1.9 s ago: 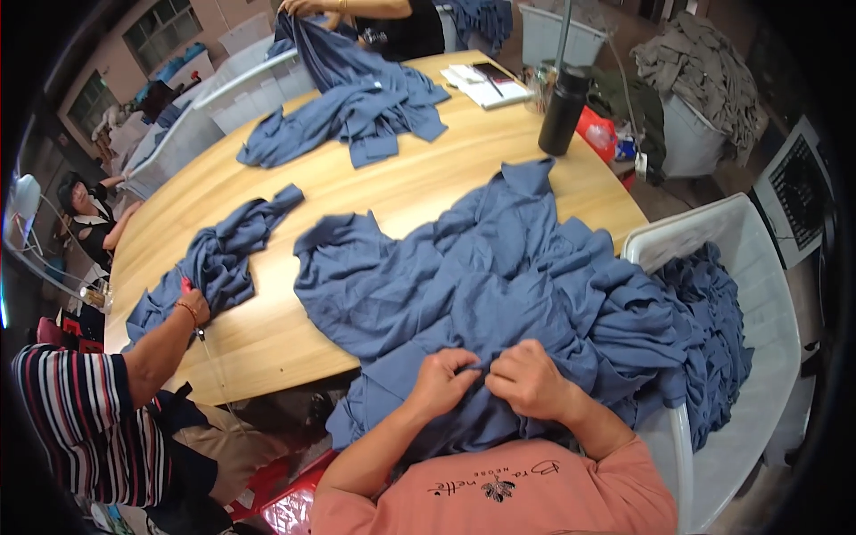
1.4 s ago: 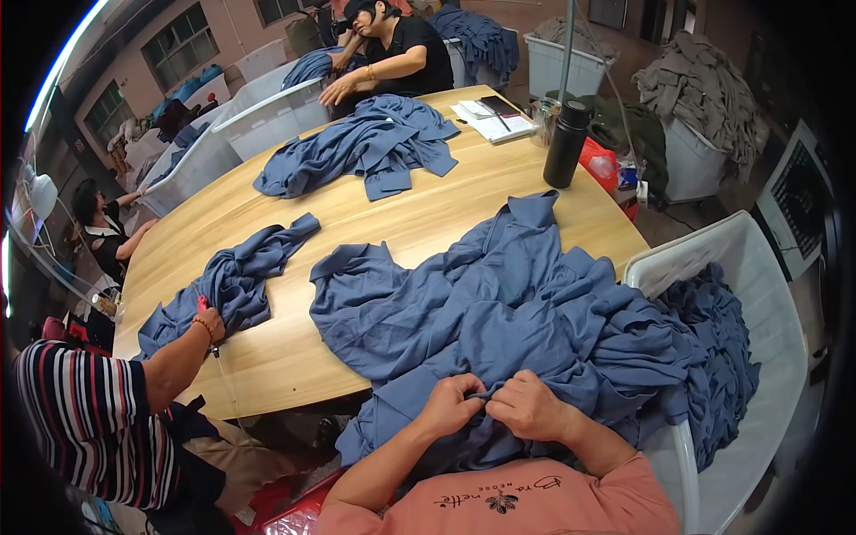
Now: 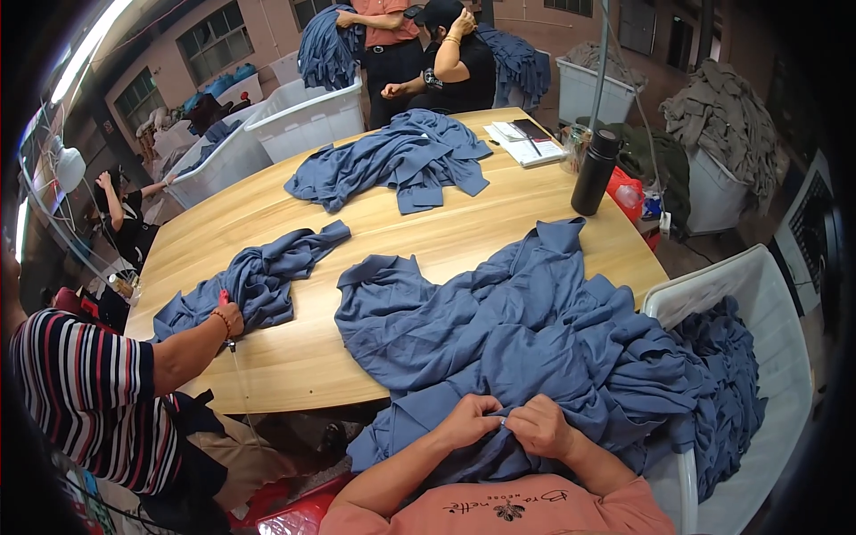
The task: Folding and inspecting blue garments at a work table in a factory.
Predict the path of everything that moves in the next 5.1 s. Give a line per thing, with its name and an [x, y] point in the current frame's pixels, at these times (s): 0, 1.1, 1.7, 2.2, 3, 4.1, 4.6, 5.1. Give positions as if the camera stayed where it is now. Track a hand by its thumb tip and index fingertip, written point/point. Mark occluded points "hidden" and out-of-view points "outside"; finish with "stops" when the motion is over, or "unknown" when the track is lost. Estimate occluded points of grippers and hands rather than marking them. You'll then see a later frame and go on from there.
left hand: [502, 419]/[500, 421] [487, 414]/[494, 408] [490, 416]/[495, 412] [486, 413]/[491, 409] [476, 398]/[473, 395] [476, 419]/[481, 411] stops
right hand: [513, 425]/[509, 423] [507, 415]/[501, 409] [503, 417]/[504, 414] [503, 409]/[508, 412] [507, 421]/[495, 410] [497, 421]/[492, 421] [491, 424]/[490, 424] [492, 428]/[488, 426]

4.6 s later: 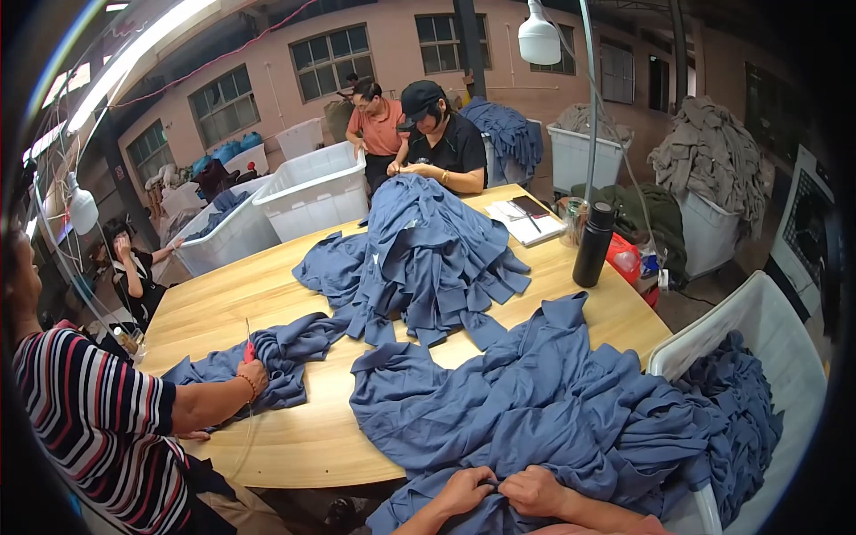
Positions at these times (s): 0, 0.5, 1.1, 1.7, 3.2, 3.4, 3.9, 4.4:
blue button-up shirt: [508, 471] [510, 472] [504, 471] [502, 469] [501, 504] [508, 515] [565, 485] [533, 495]
blue button-up shirt: [457, 399] [457, 399] [457, 399] [457, 399] [457, 399] [457, 399] [457, 399] [490, 404]
left hand: [491, 489]/[493, 482] [492, 493]/[495, 487] [491, 488]/[492, 490] [490, 485]/[495, 481] outside unknown
right hand: [508, 494]/[508, 495] [509, 498]/[505, 497] [493, 500]/[491, 497] [498, 488]/[499, 488] outside/[469, 526] [483, 517]/[467, 493] outside [526, 459]/[530, 435]

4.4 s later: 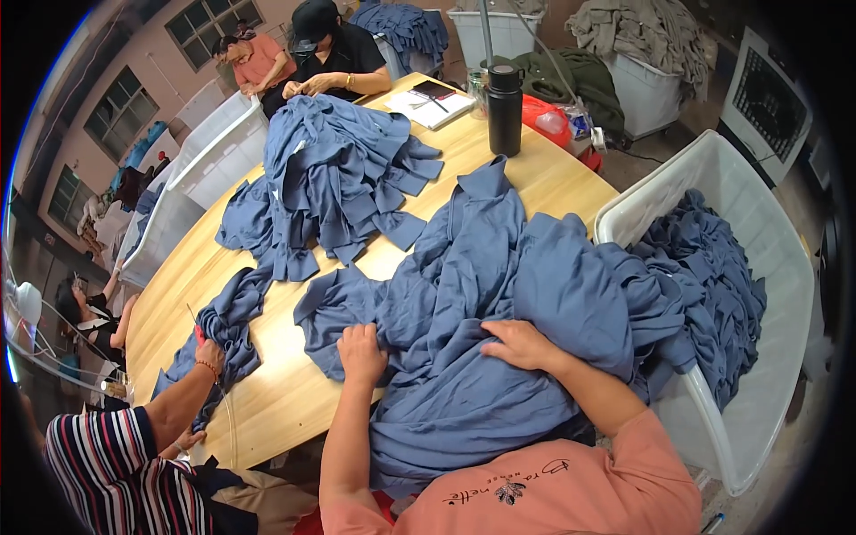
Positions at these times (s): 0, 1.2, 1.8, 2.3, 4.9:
blue button-up shirt: [431, 305] [496, 411] [488, 383] [471, 370] [474, 389]
left hand: [386, 351]/[371, 325] [446, 410]/[446, 389] [456, 431]/[445, 419] [413, 450]/[388, 437] [426, 411]/[418, 412]
right hand: [482, 357]/[480, 329] [549, 359]/[545, 330] [554, 339]/[556, 309] [496, 370]/[471, 354] [688, 445]/[675, 466]

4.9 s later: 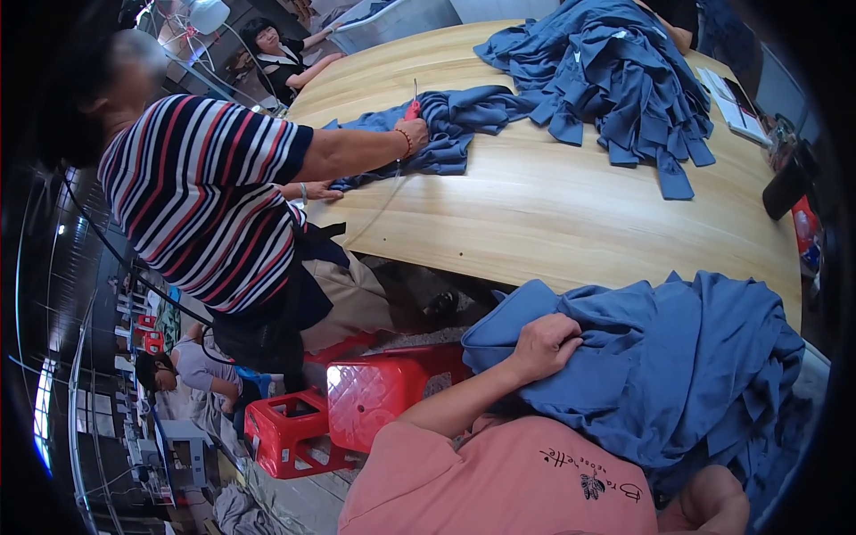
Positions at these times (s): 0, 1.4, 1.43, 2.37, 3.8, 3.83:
blue button-up shirt: [635, 361] [649, 352] [649, 351] [666, 344] [661, 341] [659, 343]
left hand: [578, 341]/[574, 335] [611, 367]/[611, 343] [607, 366]/[608, 342] [602, 336]/[609, 331] [587, 359]/[588, 366] [584, 360]/[585, 362]
right hand: outside [640, 334]/[641, 333] [641, 333]/[643, 331] [615, 356]/[615, 349] stops

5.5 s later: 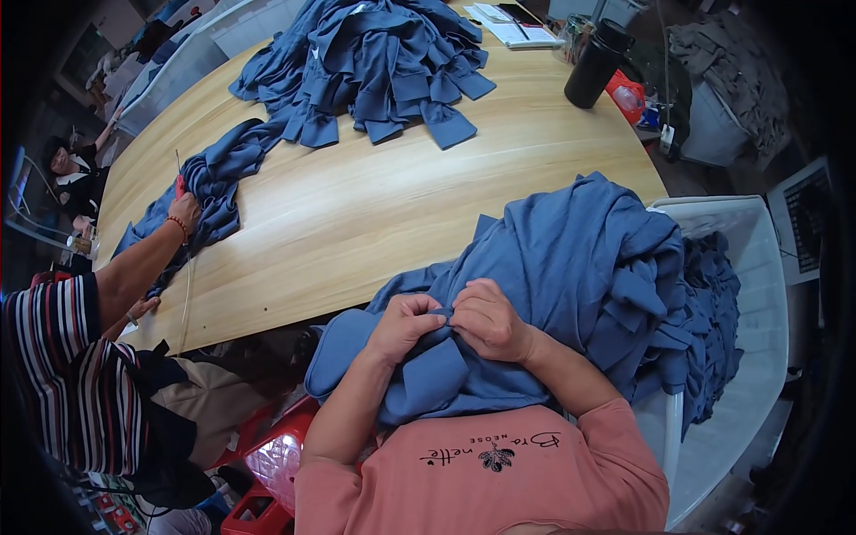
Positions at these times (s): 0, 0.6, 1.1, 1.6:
left hand: [444, 320]/[445, 318] [450, 340]/[434, 323] [455, 377]/[451, 356] [438, 395]/[425, 346]
right hand: [460, 326]/[455, 322] [460, 314]/[463, 311] [466, 336]/[464, 318] [459, 354]/[445, 349]

